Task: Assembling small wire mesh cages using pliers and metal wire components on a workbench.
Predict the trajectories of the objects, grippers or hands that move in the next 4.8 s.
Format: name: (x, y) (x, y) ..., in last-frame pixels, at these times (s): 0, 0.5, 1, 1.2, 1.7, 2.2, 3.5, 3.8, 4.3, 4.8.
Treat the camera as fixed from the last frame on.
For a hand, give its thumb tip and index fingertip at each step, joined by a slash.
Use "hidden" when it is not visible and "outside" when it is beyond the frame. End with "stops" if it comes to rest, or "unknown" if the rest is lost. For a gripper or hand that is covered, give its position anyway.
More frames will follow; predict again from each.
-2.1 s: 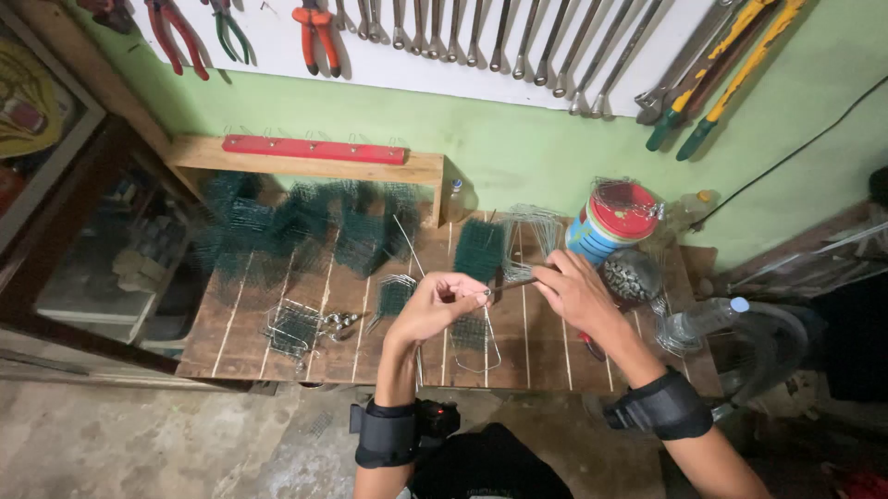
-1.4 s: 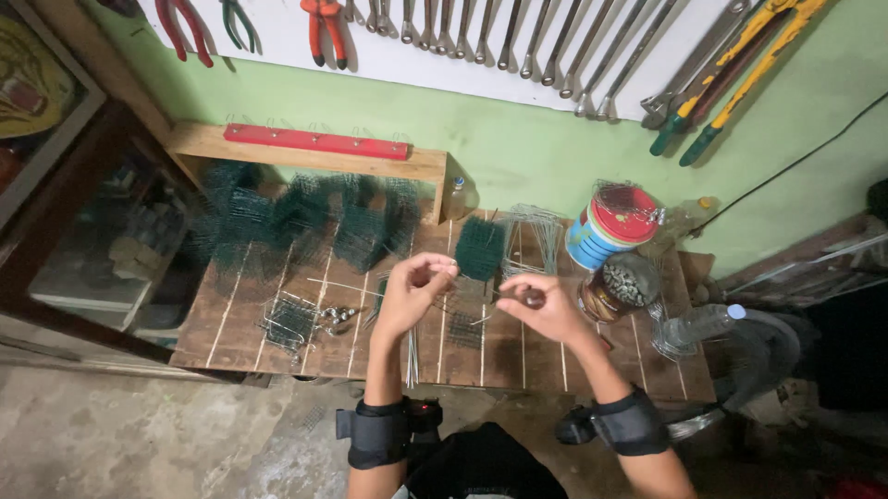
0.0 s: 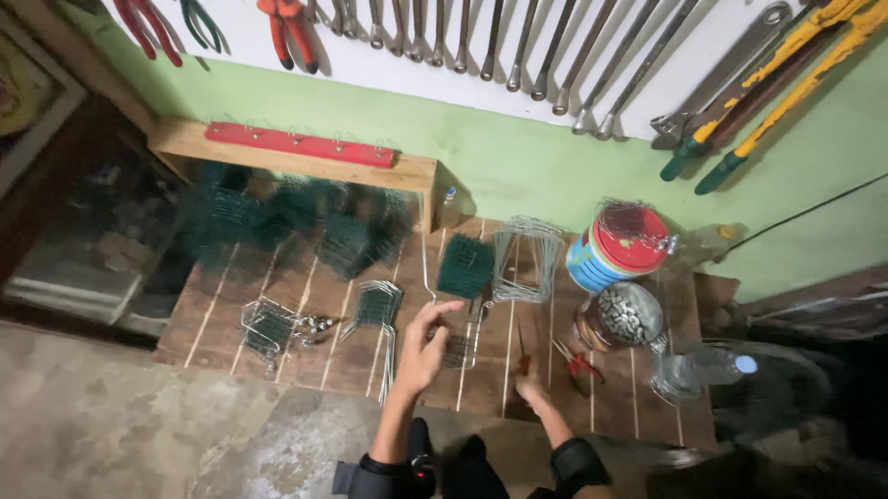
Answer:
bent wire frame with mesh panel: (455, 316) (480, 325) (482, 314) (483, 316) (509, 334) (516, 326) (532, 333) (529, 332) (535, 332) (542, 335)
red-handled needle-nose pliers: (577, 363) (577, 351) (554, 367) (572, 338) (613, 361) (594, 379) (614, 381) (609, 374) (612, 371) (665, 376)
left hand: (443, 332)/(459, 306) (484, 322)/(483, 302) (497, 323)/(485, 290) (502, 314)/(487, 284) (526, 339)/(515, 318) (534, 336)/(523, 314) (539, 334)/(542, 300) (535, 329)/(537, 298) (545, 338)/(548, 304) (550, 343)/(551, 304)
right hand: (515, 367)/(528, 349) (558, 362)/(573, 334) (546, 371)/(550, 364) (554, 331)/(554, 322) (570, 327)/(566, 323) (548, 338)/(545, 337) (563, 339)/(566, 335) (567, 336)/(571, 328) (564, 346)/(560, 329) (598, 328)/(608, 309)

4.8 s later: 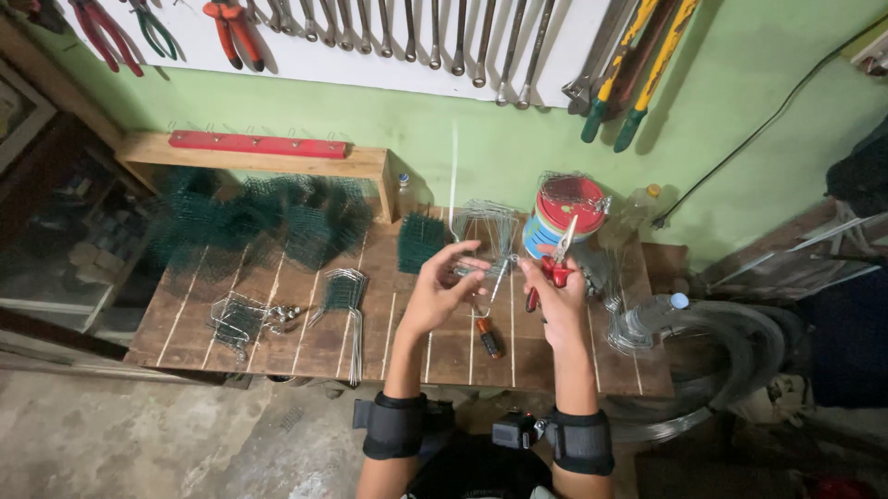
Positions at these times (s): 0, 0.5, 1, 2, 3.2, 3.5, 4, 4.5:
bent wire frame with mesh panel: (476, 274) (483, 280) (481, 278) (440, 286) (408, 315) (419, 313) (406, 299) (373, 280)
red-handled needle-nose pliers: (554, 268) (545, 275) (554, 269) (539, 290) (528, 343) stops
left hand: (479, 276)/(479, 243) (486, 280)/(472, 231) (486, 272)/(483, 263) (439, 274)/(441, 267) (401, 311)/(401, 305) (412, 310)/(410, 300) (400, 294)/(396, 279) (362, 270)/(335, 238)
right hand: (525, 265)/(535, 250) (515, 277)/(529, 261) (520, 273)/(539, 254) (528, 297)/(528, 292) (501, 366)/(525, 329) (495, 369)/(523, 329) (495, 372)/(520, 329) (502, 377)/(522, 333)

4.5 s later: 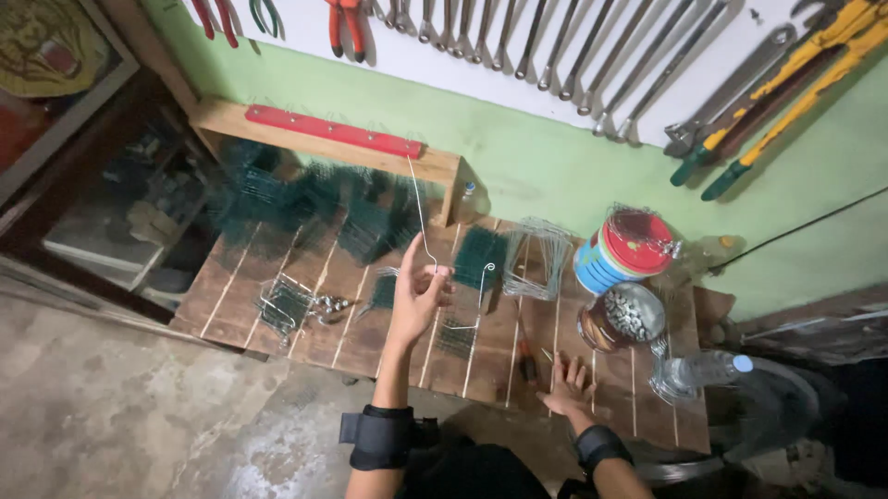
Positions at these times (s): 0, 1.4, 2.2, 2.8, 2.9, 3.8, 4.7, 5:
bent wire frame with mesh panel: (452, 284) (425, 262) (505, 297) (522, 328) (532, 327) (593, 340) (608, 346) (603, 345)
orange and black screwdriver: (524, 349) (524, 349) (530, 352) (521, 338) (539, 339) (718, 340) (700, 336) (693, 332)
left hand: (445, 273)/(419, 235) (419, 243)/(412, 224) (502, 279)/(491, 254) (516, 311)/(498, 285) (524, 311)/(507, 285) (595, 323)/(578, 287) (615, 333)/(587, 289) (605, 333)/(589, 312)
right hand: (534, 392)/(560, 351) (498, 389)/(522, 345) (498, 384)/(514, 346) (522, 363)/(512, 345) (533, 356)/(527, 340) (763, 346)/(721, 328) (744, 334)/(696, 323) (740, 329)/(690, 318)

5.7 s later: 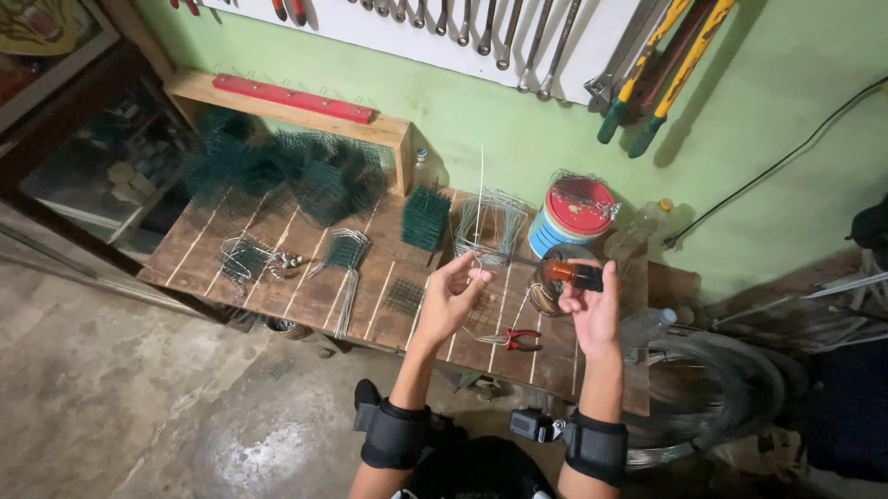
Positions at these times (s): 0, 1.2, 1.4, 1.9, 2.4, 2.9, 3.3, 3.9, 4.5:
bent wire frame with mesh panel: (488, 294) (477, 296) (476, 298) (469, 301) (459, 302) (439, 306) (435, 312) (421, 293) (374, 259)
orange and black screwdriver: (559, 270) (543, 281) (542, 282) (533, 285) (522, 293) (500, 305) (499, 311) (486, 286) (434, 261)
left hand: (486, 279)/(480, 250) (469, 279)/(476, 252) (468, 278)/(474, 252) (459, 265)/(469, 272) (446, 262)/(451, 266) (428, 263)/(433, 267) (428, 266)/(431, 270) (411, 251)/(417, 247) (368, 217)/(375, 215)
right hand: (615, 264)/(572, 265) (548, 292)/(559, 277) (546, 292)/(556, 278) (535, 296)/(548, 279) (526, 303)/(526, 284) (517, 305)/(505, 315) (515, 302)/(491, 325) (490, 297)/(475, 275) (436, 271)/(428, 250)

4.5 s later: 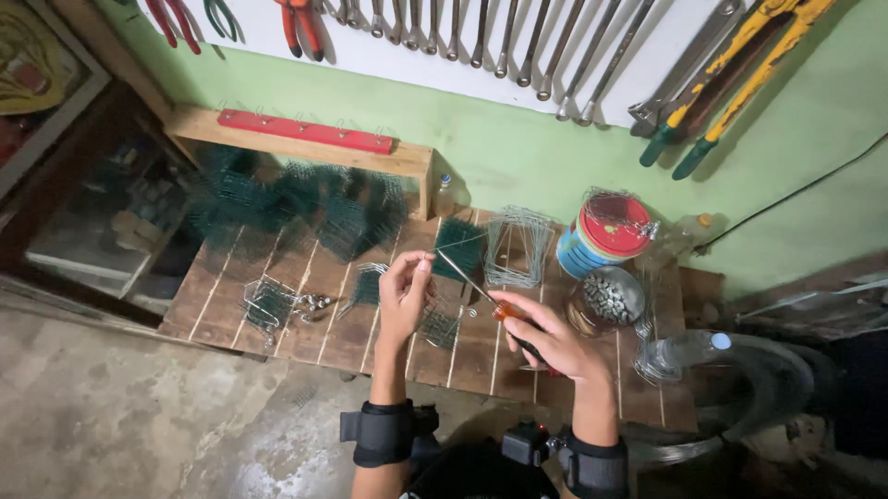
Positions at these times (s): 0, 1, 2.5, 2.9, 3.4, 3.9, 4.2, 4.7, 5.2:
bent wire frame with mesh panel: (436, 308) (412, 294) (407, 296) (402, 289) (433, 302) (435, 305) (445, 306) (438, 299) (436, 260)
orange and black screwdriver: (502, 309) (465, 301) (437, 279) (503, 301) (508, 241) (510, 244) (502, 248) (480, 238) (502, 228)
left hand: (426, 264)/(432, 260) (401, 247)/(414, 249) (404, 245)/(406, 251) (401, 235)/(415, 245) (439, 248)/(446, 255) (448, 268)/(445, 258) (456, 265)/(447, 268) (456, 269)/(450, 268) (395, 233)/(404, 217)
right hand: (509, 322)/(492, 295) (465, 311)/(455, 281) (448, 320)/(441, 275) (477, 311)/(492, 309) (462, 250)/(491, 244) (462, 253)/(492, 248) (466, 254)/(488, 250) (461, 253)/(474, 237) (475, 245)/(486, 228)

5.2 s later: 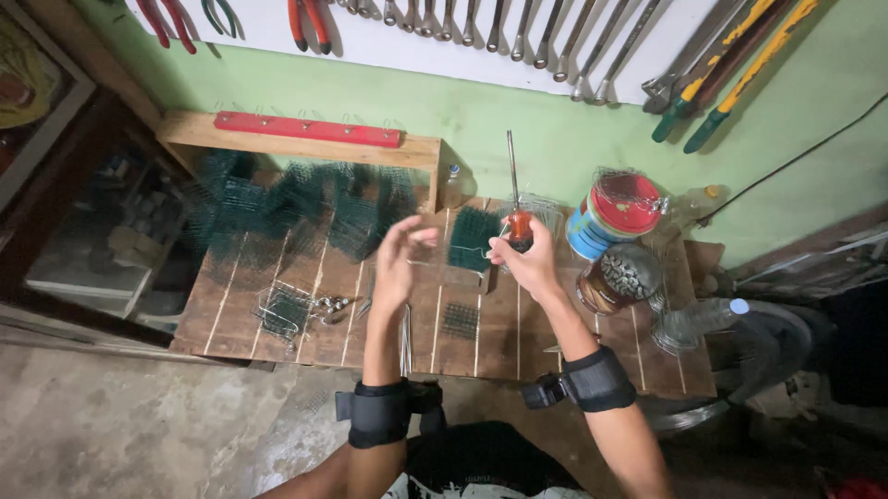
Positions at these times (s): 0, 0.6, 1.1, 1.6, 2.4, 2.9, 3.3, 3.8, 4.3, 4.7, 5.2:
bent wire frame with mesh panel: (455, 259) (431, 279) (416, 289) (415, 287) (420, 291) (412, 294) (405, 294) (414, 300) (407, 288) (409, 285) (414, 291)
orange and black screwdriver: (519, 222) (486, 227) (505, 281) (509, 289) (498, 278) (495, 278) (491, 276) (492, 299) (502, 299) (490, 289) (489, 289)
left hand: (413, 235)/(419, 217) (462, 267)/(461, 249) (445, 252)/(444, 239) (445, 248)/(442, 235) (441, 254)/(439, 240) (435, 258)/(432, 236) (434, 257)/(435, 255) (437, 252)/(433, 257) (429, 239)/(424, 239) (428, 237)/(431, 232) (433, 237)/(434, 227)
right hand: (494, 241)/(503, 223) (467, 247)/(475, 227) (501, 295)/(498, 268) (504, 301)/(493, 272) (514, 300)/(490, 276) (502, 301)/(482, 275) (497, 298)/(485, 271) (497, 293)/(480, 284) (504, 313)/(492, 284) (488, 295)/(475, 265) (487, 296)/(474, 267)

